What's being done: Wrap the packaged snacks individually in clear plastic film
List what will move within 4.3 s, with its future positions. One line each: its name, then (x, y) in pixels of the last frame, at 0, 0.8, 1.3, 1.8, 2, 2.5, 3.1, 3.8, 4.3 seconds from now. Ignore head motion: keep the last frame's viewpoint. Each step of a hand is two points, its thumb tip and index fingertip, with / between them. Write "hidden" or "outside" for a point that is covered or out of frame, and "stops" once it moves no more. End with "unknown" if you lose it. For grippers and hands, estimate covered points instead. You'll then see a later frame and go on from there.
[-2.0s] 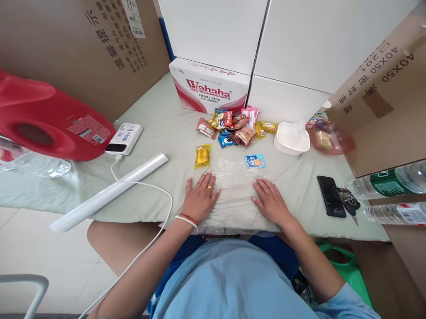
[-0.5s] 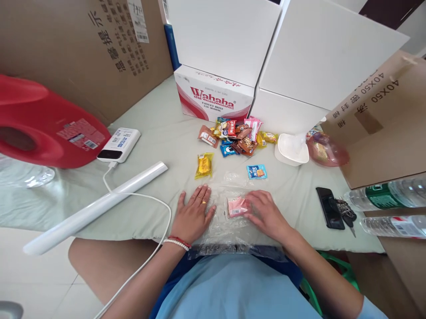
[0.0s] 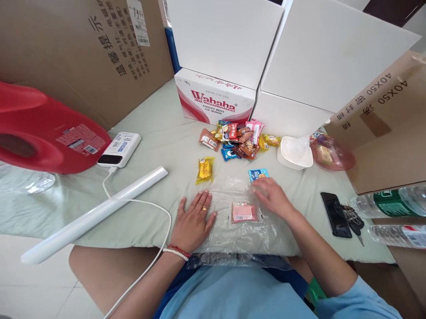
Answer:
yellow snack packet with barcode: (218, 133) (218, 133) (216, 132) (243, 201) (244, 209) (238, 215) (240, 210) (255, 200) (236, 213)
right hand: (253, 191)/(248, 187) (247, 146)/(241, 139) (217, 139)/(215, 132) (253, 200)/(248, 193) (249, 213)/(244, 200) (246, 222)/(236, 206) (248, 218)/(238, 201) (259, 210)/(253, 191) (240, 223)/(237, 202)

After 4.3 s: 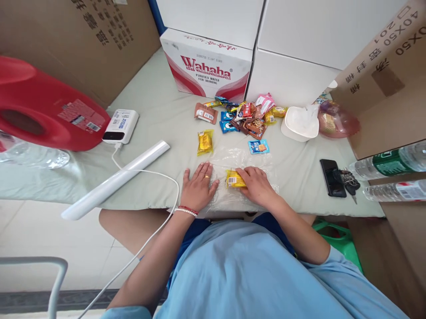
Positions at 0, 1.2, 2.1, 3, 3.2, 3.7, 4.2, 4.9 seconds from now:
yellow snack packet with barcode: (236, 179) (242, 178) (242, 178) (241, 176) (239, 176) (237, 177) (236, 177) (246, 176)
clear plastic film sheet: (236, 191) (236, 186) (243, 178) (244, 173) (243, 173) (243, 171) (235, 172) (243, 170)
left hand: (217, 180)/(214, 164) (207, 205)/(211, 205) (206, 181)/(210, 180) (214, 170)/(212, 173) (210, 163)/(209, 168) (224, 156)/(220, 159) (199, 148)/(200, 147) (238, 179)/(244, 174)
right hand: (241, 188)/(237, 170) (263, 201)/(258, 198) (270, 190)/(270, 191) (248, 186)/(239, 180) (239, 186)/(232, 177) (239, 187)/(231, 177) (242, 184)/(233, 175) (248, 154)/(244, 148)

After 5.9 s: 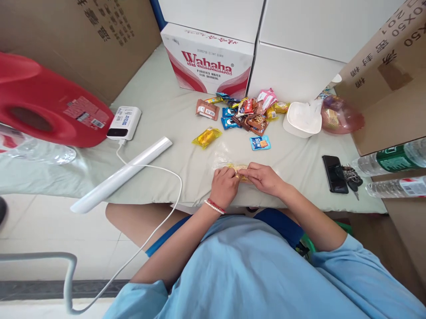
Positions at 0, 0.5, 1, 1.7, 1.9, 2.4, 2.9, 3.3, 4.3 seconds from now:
yellow snack packet with barcode: (240, 171) (238, 171) (238, 173) (237, 174) (240, 171) (245, 173) (247, 175) (245, 174) (251, 174)
clear plastic film sheet: (236, 167) (238, 170) (240, 174) (237, 174) (242, 172) (259, 176) (255, 177) (252, 175) (251, 174)
right hand: (246, 176)/(235, 174) (247, 178)/(234, 177) (244, 180)/(234, 180) (241, 183)/(234, 181) (240, 183)/(235, 182) (266, 165)/(265, 161) (270, 174)/(273, 176) (260, 167)/(263, 170) (263, 168)/(256, 172)

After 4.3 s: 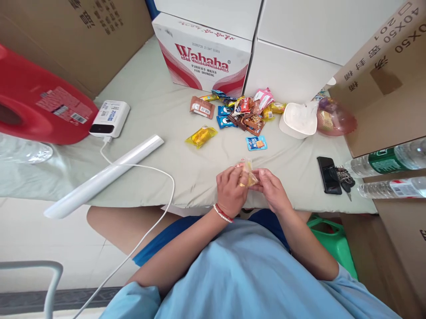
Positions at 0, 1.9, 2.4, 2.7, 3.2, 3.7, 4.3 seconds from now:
yellow snack packet with barcode: (248, 175) (334, 122) (336, 122) (337, 123) stops
clear plastic film sheet: (248, 175) (334, 122) (336, 122) (337, 123) stops
clear plastic film sheet: hidden hidden hidden hidden (262, 171) (245, 188) (237, 200)
left hand: (246, 181)/(247, 173) (215, 186)/(215, 183) (215, 187)/(217, 183) (213, 188)/(217, 184) (244, 191)/(237, 180) (230, 185)/(226, 186) (219, 180)/(216, 193)
right hand: (260, 170)/(253, 174) (343, 118)/(346, 117) (331, 100)/(327, 104) unknown

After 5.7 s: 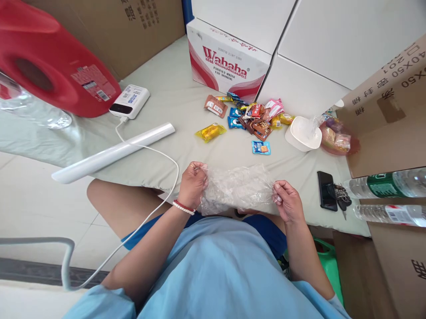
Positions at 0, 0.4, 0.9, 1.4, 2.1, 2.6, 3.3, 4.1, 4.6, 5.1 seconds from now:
clear plastic film sheet: (240, 188) (232, 190) (237, 192) (241, 185) (237, 174) (232, 181) stops
brown snack packet: (261, 128) (261, 128) (261, 128) (261, 128) (261, 128) (261, 128) (257, 128) (244, 173) (239, 178) (252, 174)
left hand: (210, 165)/(202, 168) (210, 166)/(204, 169) (215, 175)/(211, 167) (207, 172)/(211, 170) (219, 185)/(220, 164) (218, 196)/(220, 170) stops
right hand: (274, 184)/(275, 186) (252, 206)/(257, 183) (273, 186)/(271, 190) (265, 160)/(268, 167) (261, 208)/(251, 196) (260, 133)/(266, 122) (256, 137)/(265, 125) (251, 170)/(253, 169) (242, 185)/(234, 173) (252, 189)/(252, 165)

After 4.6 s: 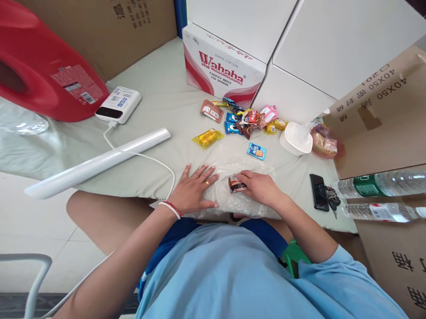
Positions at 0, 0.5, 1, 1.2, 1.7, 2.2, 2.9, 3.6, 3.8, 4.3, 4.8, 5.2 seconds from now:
clear plastic film sheet: (234, 191) (234, 191) (234, 191) (234, 191) (234, 191) (234, 191) (234, 182) (238, 175) (242, 174) (246, 177) (247, 180) (236, 182)
brown snack packet: (238, 183) (251, 179) (256, 177) (255, 173) (235, 184) (239, 182) (242, 185) (242, 185) (242, 185) (247, 184) (247, 182) (234, 184)
left hand: (217, 203)/(220, 176) (217, 204)/(220, 176) (218, 205)/(218, 175) (218, 205)/(218, 176) (216, 205)/(217, 176) (217, 205)/(217, 175) (188, 209)/(211, 191) (188, 165)/(186, 159) (227, 188)/(235, 186) (241, 181)/(245, 176) (242, 172)/(237, 149) (234, 180)/(237, 165)
right hand: (242, 190)/(234, 179) (252, 195)/(250, 170) (257, 183)/(252, 169) (251, 183)/(249, 166) (235, 194)/(234, 176) (236, 190)/(234, 176) (254, 211)/(250, 207) (259, 175)/(256, 169) (255, 165)/(253, 157) (245, 162)/(244, 161) (250, 171)/(242, 172) (242, 192)/(231, 185)

